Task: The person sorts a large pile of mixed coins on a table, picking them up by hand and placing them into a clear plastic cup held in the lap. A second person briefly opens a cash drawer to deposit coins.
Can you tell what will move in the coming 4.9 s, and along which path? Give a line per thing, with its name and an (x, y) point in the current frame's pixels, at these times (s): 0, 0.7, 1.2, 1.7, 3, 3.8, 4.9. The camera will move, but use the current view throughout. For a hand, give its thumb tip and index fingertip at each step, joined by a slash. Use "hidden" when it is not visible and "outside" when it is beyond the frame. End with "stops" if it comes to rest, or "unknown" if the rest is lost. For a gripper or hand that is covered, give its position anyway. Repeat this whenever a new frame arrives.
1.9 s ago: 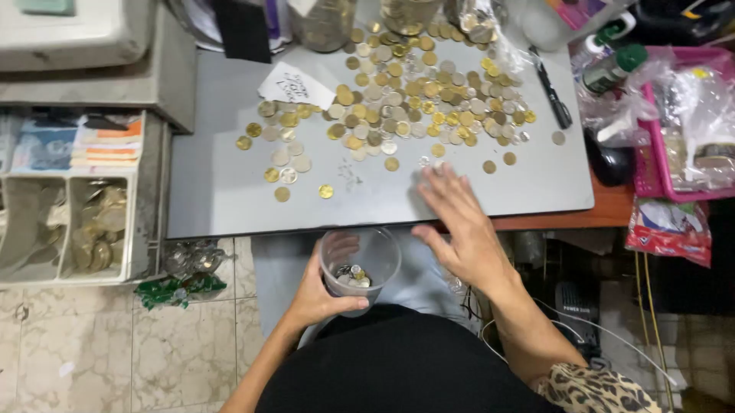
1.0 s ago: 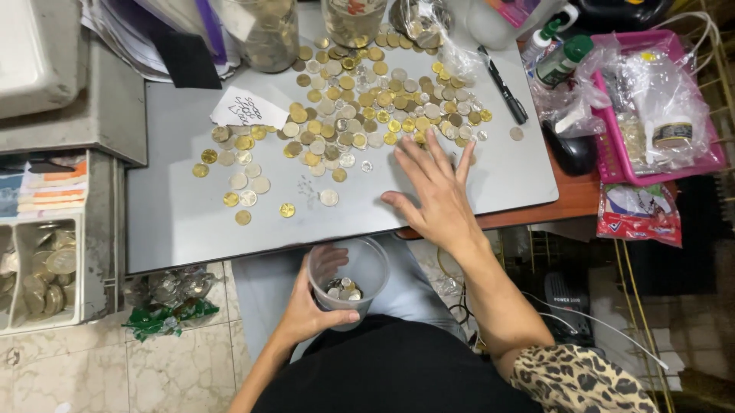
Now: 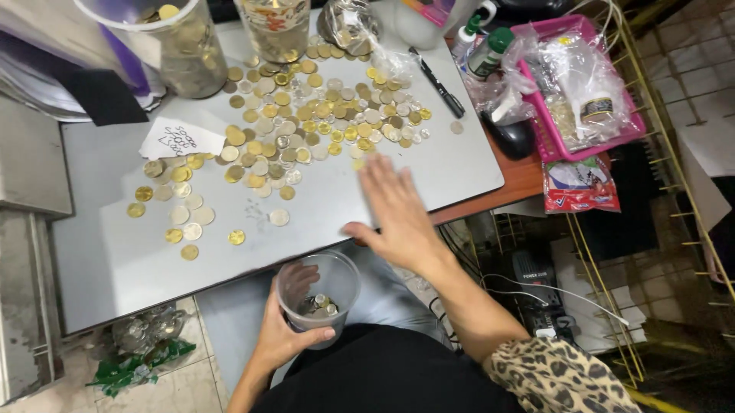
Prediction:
left hand: (334, 334)/(299, 265) (343, 331)/(311, 261) (339, 331)/(305, 262) (338, 328)/(305, 262) (337, 325)/(306, 264) (342, 326)/(313, 262) (341, 324)/(314, 264)
right hand: (342, 225)/(360, 165) (364, 278)/(349, 245) (396, 186)/(409, 139) (389, 176)/(404, 146) (379, 194)/(377, 164) (383, 176)/(389, 133) (378, 180)/(386, 152)

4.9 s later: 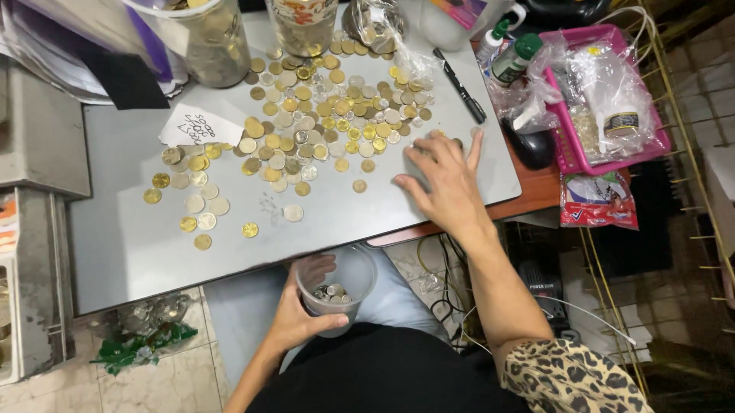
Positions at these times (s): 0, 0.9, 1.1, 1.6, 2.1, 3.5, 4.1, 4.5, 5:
right hand: (396, 181)/(406, 152) (411, 146)/(416, 111) (396, 194)/(400, 165) (403, 168)/(405, 125) (400, 170)/(409, 132) (399, 194)/(403, 149) (382, 198)/(379, 133) (395, 196)/(397, 146) (367, 199)/(364, 134)

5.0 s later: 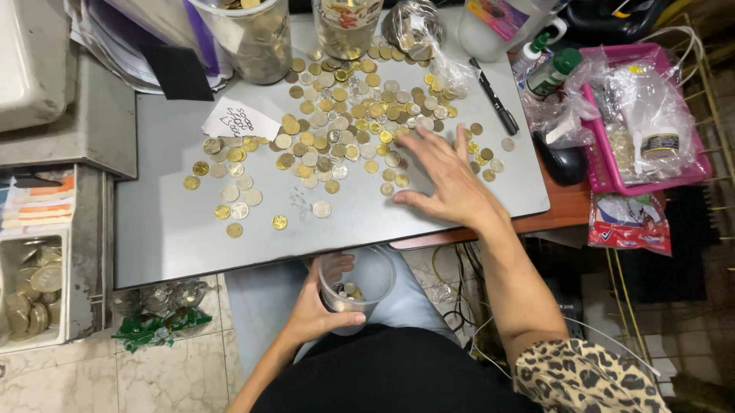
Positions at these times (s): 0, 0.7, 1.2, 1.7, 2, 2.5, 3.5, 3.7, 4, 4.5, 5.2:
right hand: (395, 201)/(397, 137) (415, 230)/(420, 188) (382, 240)/(379, 183) (396, 195)/(400, 135) (388, 210)/(390, 172) (370, 249)/(371, 187) (413, 163)/(431, 133) (399, 184)/(403, 149) (397, 174)/(404, 125) (388, 276)/(365, 247) (416, 173)/(411, 129)

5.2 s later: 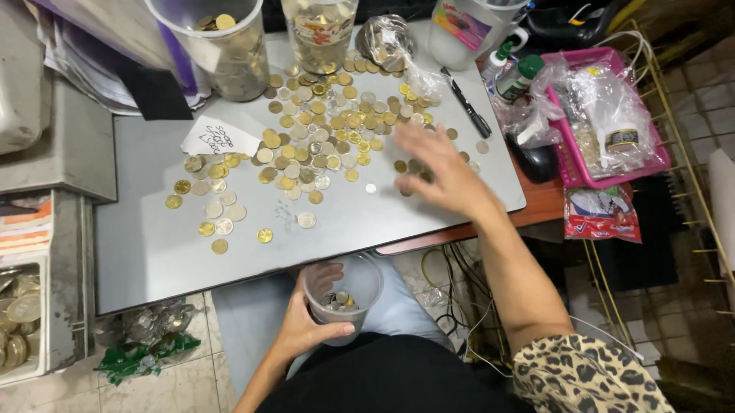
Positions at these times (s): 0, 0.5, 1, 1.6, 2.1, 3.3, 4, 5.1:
small shiny silver coin: (371, 188) (371, 188) (371, 188) (371, 188) (363, 207) hidden hidden hidden
right hand: (396, 179)/(389, 138) (425, 137)/(428, 99) (394, 160)/(397, 125) (383, 206)/(379, 170) (372, 239)/(370, 189) (341, 211)/(342, 173) (353, 193)/(357, 158) (324, 214)/(331, 173)

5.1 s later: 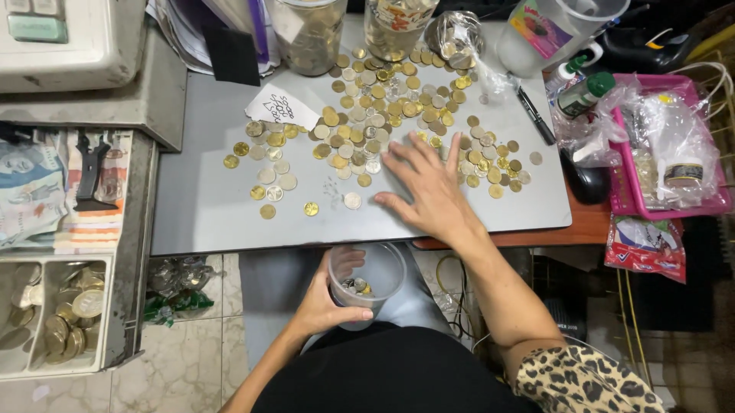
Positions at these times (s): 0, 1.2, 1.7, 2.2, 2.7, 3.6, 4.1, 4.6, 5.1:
right hand: (372, 198)/(383, 159) (434, 147)/(452, 139) (407, 157)/(405, 111) (409, 161)/(407, 119) (393, 212)/(391, 181) (373, 187)/(372, 124) (386, 249)/(387, 214) (375, 196)/(383, 137) (369, 209)/(370, 145)

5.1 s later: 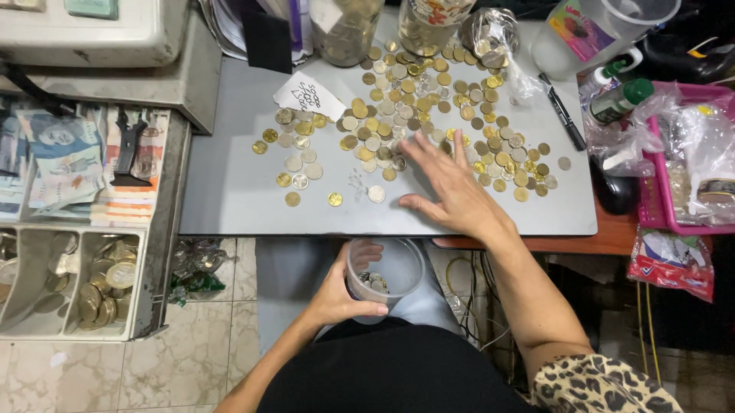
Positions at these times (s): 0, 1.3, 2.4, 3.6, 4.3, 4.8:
clear plastic cup: (384, 273) (377, 275) (367, 266) stops
left hand: (387, 313)/(373, 246) (382, 313)/(365, 245) (371, 307)/(352, 241) (367, 304)/(351, 239) (370, 309)/(351, 240) (370, 311)/(351, 241)
right hand: (393, 204)/(398, 140) (368, 200)/(380, 134) (363, 225)/(367, 174) (372, 275)/(350, 229) (349, 188)/(357, 126) (358, 228)/(361, 169)

